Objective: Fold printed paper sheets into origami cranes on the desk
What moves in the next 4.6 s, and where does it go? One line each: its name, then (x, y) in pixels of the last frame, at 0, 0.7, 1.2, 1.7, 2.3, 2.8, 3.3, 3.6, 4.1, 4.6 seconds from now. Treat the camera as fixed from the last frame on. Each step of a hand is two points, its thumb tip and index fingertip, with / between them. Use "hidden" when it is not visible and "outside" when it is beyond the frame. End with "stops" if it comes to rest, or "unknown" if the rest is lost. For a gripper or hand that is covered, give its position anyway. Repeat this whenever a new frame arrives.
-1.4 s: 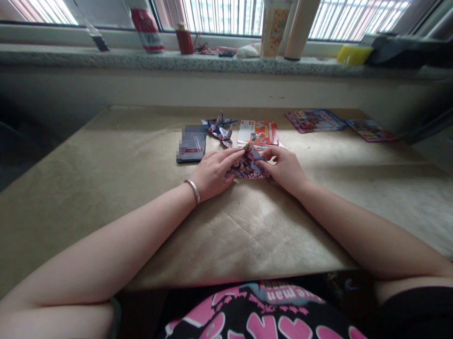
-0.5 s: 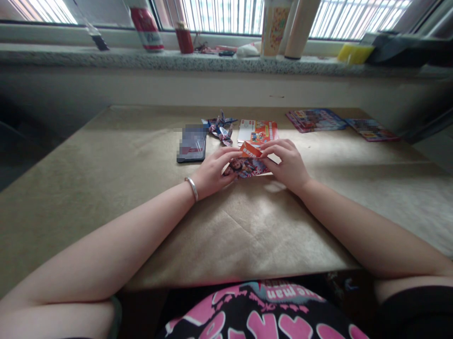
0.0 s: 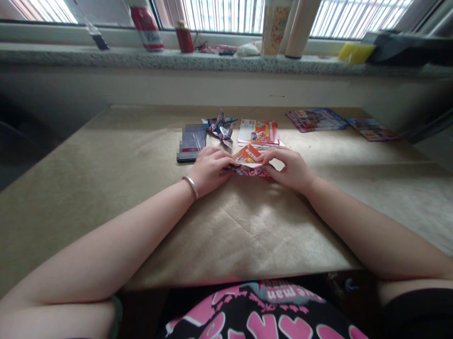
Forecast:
orange and blue printed paper sheet: (249, 161) (251, 176) (253, 177) (252, 177) (248, 173) (247, 169) (246, 167) (243, 164) stops
left hand: (234, 172)/(236, 166) (239, 186)/(246, 176) (237, 177)/(235, 179) (228, 174)/(222, 176) (241, 193)/(247, 177) (242, 197)/(245, 173) (241, 189)/(242, 183) (235, 179)/(236, 181) (232, 170)/(230, 173) (232, 166)/(232, 166)
right hand: (265, 166)/(263, 167) (260, 179)/(253, 179) (265, 175)/(263, 176) (273, 181)/(265, 177) (260, 185)/(248, 174) (257, 179)/(254, 179) (262, 178)/(259, 181) (260, 178)/(255, 180) (262, 175)/(255, 173) (255, 174)/(244, 173)

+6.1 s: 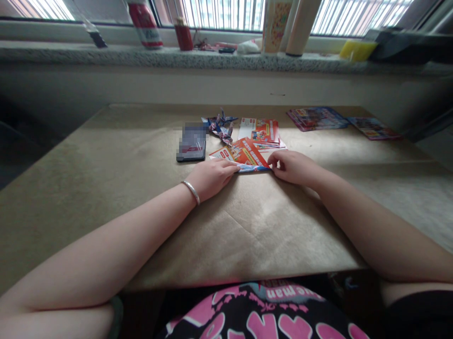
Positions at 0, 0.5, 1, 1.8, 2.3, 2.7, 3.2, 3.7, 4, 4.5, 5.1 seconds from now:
left hand: (234, 174)/(240, 171) (236, 173)/(241, 170) (236, 173)/(241, 170) (242, 182)/(245, 166) (242, 181)/(246, 166) (246, 183)/(249, 166) stops
right hand: (275, 169)/(269, 168) (260, 171)/(248, 171) (260, 169)/(248, 170) (260, 167)/(253, 169) (260, 168)/(253, 169) (260, 169)/(252, 170) (266, 167)/(260, 169) (266, 168)/(256, 169) (270, 168)/(260, 170) (271, 167)/(263, 170) (284, 163)/(274, 170)

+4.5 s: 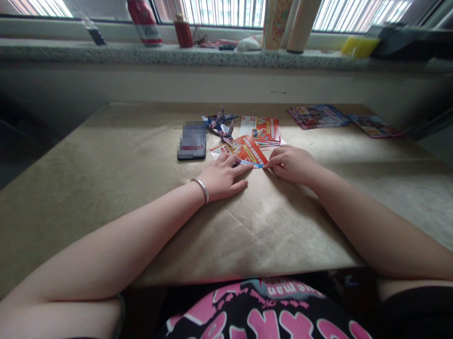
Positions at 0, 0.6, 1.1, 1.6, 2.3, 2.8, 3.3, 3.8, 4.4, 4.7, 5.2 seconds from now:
left hand: (247, 183)/(252, 165) (247, 182)/(252, 166) (247, 184)/(252, 165) (243, 181)/(253, 167) (229, 178)/(240, 170) (220, 175)/(227, 175) (217, 169)/(213, 173) (235, 170)/(236, 169) (238, 168)/(236, 171) (243, 169)/(238, 171) (235, 162)/(231, 164)
right hand: (272, 164)/(264, 168) (285, 161)/(275, 168) (264, 169)/(255, 170) (262, 168)/(257, 171) (261, 167)/(255, 170) (262, 167)/(256, 171) (265, 168)/(259, 171) (256, 169)/(255, 168) (252, 169)/(250, 171) (253, 171)/(251, 172) (266, 166)/(265, 166)

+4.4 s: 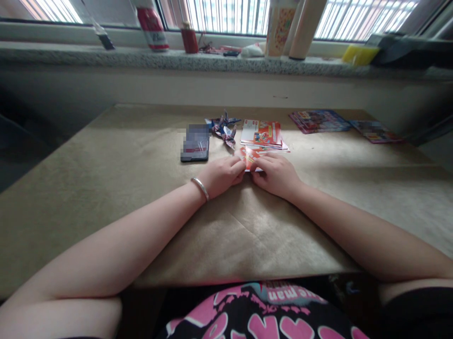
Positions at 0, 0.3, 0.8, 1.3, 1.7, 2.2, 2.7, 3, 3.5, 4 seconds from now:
left hand: (242, 170)/(239, 174) (246, 172)/(241, 174) (239, 164)/(235, 167) (233, 159)/(230, 162) (239, 162)/(238, 164) (243, 164)/(243, 165) (251, 171)/(249, 173) (247, 168)/(243, 173) (239, 168)/(237, 170) (235, 168)/(233, 170)
right hand: (255, 172)/(253, 173) (256, 174)/(254, 174) (269, 169)/(268, 169) (283, 161)/(281, 160) (264, 167)/(263, 168) (261, 169)/(261, 171) (254, 174)/(255, 175) (256, 172)/(256, 176) (263, 173)/(264, 176) (265, 174)/(266, 176)

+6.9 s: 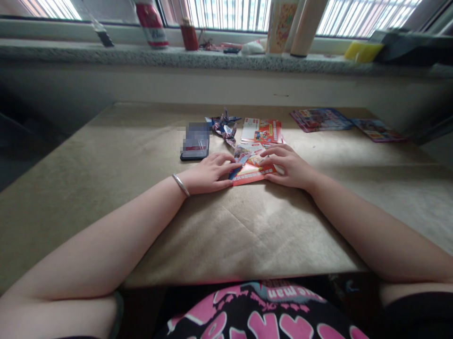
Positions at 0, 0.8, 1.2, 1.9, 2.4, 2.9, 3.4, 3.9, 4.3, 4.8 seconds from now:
orange and blue printed paper sheet: (251, 167) (252, 161) (252, 160) (261, 167) (261, 168) (258, 167) (258, 168) (259, 168) (259, 168) (255, 169)
left hand: (234, 183)/(244, 167) (233, 172)/(236, 172) (233, 173)/(237, 172) (239, 183)/(248, 171) (240, 181)/(250, 171) (244, 186)/(254, 172) (244, 185)/(251, 175) (245, 185)/(250, 174) (244, 183)/(249, 174) (242, 182)/(249, 176)
right hand: (265, 177)/(260, 169) (269, 178)/(260, 169) (268, 171)/(262, 172) (263, 163)/(268, 166) (268, 163)/(271, 164) (261, 164)/(265, 167) (261, 166)/(265, 168) (262, 166)/(266, 168) (262, 166)/(266, 166) (256, 167)/(262, 169)

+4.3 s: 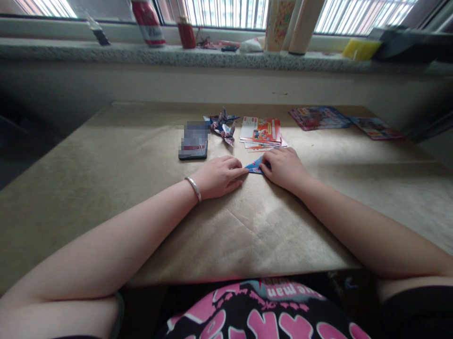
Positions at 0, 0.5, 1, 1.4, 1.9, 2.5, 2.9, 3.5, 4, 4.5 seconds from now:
orange and blue printed paper sheet: (257, 167) (253, 168) (253, 168) (253, 169) (251, 168) (252, 167) (257, 166) (256, 165) (255, 156) (257, 158)
left hand: (242, 182)/(248, 173) (240, 181)/(247, 175) (240, 179)/(246, 174) (238, 176)/(245, 175) (233, 171)/(234, 175) (241, 178)/(245, 174) stops
right hand: (260, 164)/(264, 165) (255, 166)/(260, 168) (255, 167)/(259, 168) (254, 167)/(260, 169) (255, 167)/(260, 169) (254, 165)/(256, 168) (264, 166)/(263, 167) (262, 167)/(260, 169) (256, 168)/(250, 169) (262, 167)/(257, 169)

